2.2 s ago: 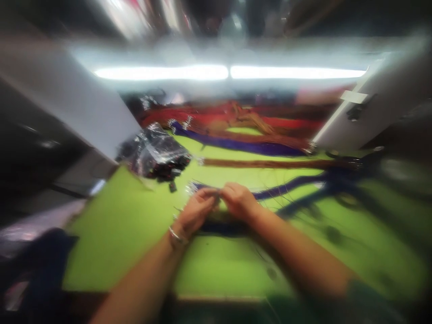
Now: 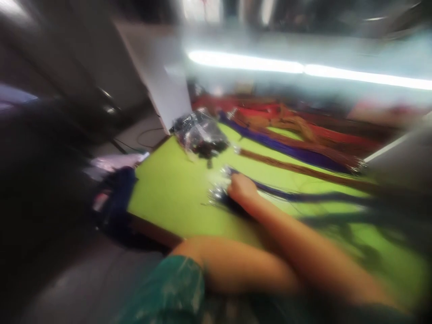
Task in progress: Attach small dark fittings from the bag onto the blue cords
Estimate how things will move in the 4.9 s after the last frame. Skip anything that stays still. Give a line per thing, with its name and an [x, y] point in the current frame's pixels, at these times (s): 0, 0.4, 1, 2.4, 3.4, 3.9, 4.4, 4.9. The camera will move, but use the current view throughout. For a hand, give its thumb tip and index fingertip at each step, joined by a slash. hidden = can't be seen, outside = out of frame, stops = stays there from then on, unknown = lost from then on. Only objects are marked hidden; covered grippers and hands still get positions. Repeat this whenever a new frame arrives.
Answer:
small dark fitting: [209, 165] [209, 165] [212, 160] [235, 178] [232, 178] [231, 191] [238, 198] [237, 180]
right hand: [233, 186]/[233, 185] [232, 187]/[234, 187] [241, 183]/[239, 185] [242, 184]/[241, 189] [241, 180]/[240, 181] [246, 180]/[247, 183] [236, 171]/[235, 174] [248, 182]/[244, 187]

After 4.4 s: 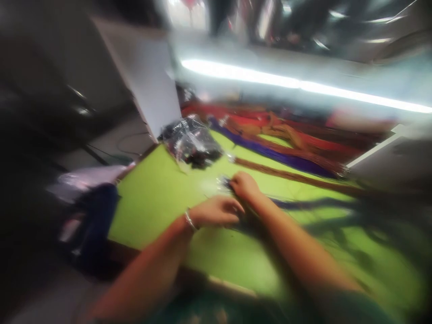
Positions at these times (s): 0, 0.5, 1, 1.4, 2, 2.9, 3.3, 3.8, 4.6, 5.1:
small dark fitting: [238, 213] [236, 193] [237, 194] [239, 196] [238, 196] [232, 188] [235, 191] [235, 192] [246, 196] [247, 197]
left hand: [240, 221]/[243, 216] [237, 192]/[238, 185] [239, 195]/[239, 189] [239, 198]/[238, 192] [239, 197]/[237, 191] [237, 192]/[233, 188] [238, 194]/[235, 189] [239, 195]/[236, 190] [248, 197]/[246, 190] [249, 199]/[246, 193]
right hand: [231, 181]/[231, 184] [246, 195]/[243, 199] [245, 197]/[242, 201] [245, 199]/[244, 204] [244, 197]/[242, 201] [249, 167]/[249, 168] [248, 171]/[248, 173] [240, 158]/[240, 162] [256, 196]/[254, 200] [258, 197]/[259, 204]

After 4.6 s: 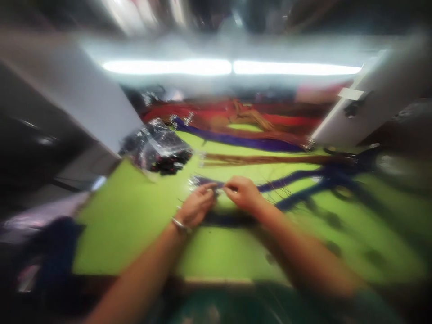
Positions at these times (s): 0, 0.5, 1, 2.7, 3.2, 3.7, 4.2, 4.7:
small dark fitting: hidden hidden hidden hidden hidden hidden [199, 173] [242, 215]
right hand: [226, 188]/[225, 193] [227, 189]/[229, 195] [225, 191]/[223, 194] [202, 202]/[207, 204] [208, 200]/[209, 203] [224, 236]/[225, 236] [290, 242]/[288, 217] [303, 225]/[292, 204]

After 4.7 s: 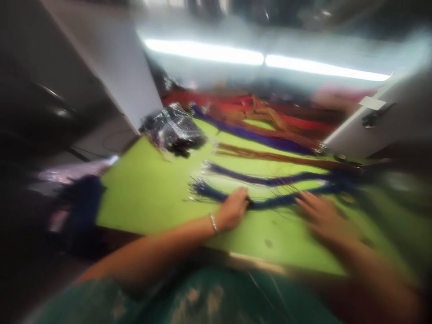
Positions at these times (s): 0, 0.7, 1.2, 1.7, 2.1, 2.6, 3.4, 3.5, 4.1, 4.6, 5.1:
small dark fitting: [248, 201] [197, 150] [200, 159] [215, 169] [217, 170] [218, 170] [219, 170] [217, 169] [217, 170] [218, 169] [218, 174]
left hand: [249, 204]/[252, 204] [197, 150]/[199, 146] [202, 160]/[203, 153] [216, 168]/[221, 165] [218, 170]/[221, 166] [219, 171]/[221, 166] [219, 173]/[220, 167] [217, 171]/[218, 166] [217, 172]/[218, 166] [218, 172]/[219, 166] [218, 175]/[218, 170]
right hand: [302, 220]/[295, 200] [219, 184]/[218, 186] [214, 174]/[217, 178] [222, 172]/[224, 179] [224, 175]/[224, 180] [224, 175]/[226, 179] [224, 174]/[226, 177] [224, 173]/[224, 176] [225, 173]/[225, 178] [224, 173]/[224, 178] [222, 176]/[222, 181]

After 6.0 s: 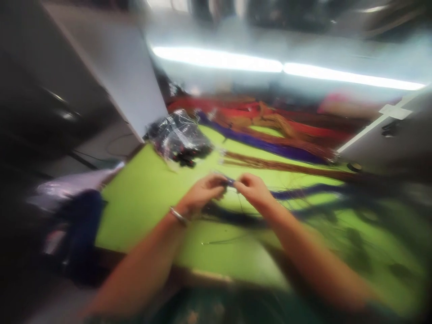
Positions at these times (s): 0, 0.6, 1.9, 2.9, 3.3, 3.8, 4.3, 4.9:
small dark fitting: [225, 184] [228, 188] stops
right hand: [236, 184]/[238, 189] [238, 188]/[238, 191] [235, 189]/[238, 194] [235, 191]/[235, 197] [236, 191]/[235, 195] [236, 195]/[236, 198] [228, 166]/[228, 165] [230, 162]/[229, 163]

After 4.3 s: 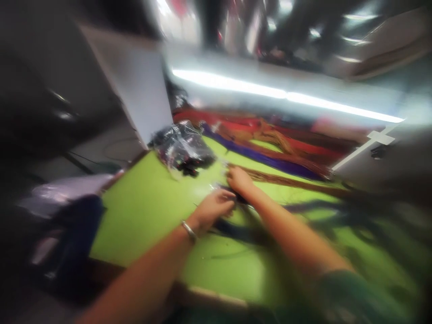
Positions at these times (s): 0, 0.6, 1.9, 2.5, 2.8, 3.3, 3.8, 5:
right hand: [230, 177]/[229, 176] [231, 173]/[230, 174] [246, 199]/[244, 204] [246, 199]/[244, 203] [242, 201]/[240, 204] [244, 203]/[241, 207] [244, 204]/[241, 207] [286, 226]/[276, 222]

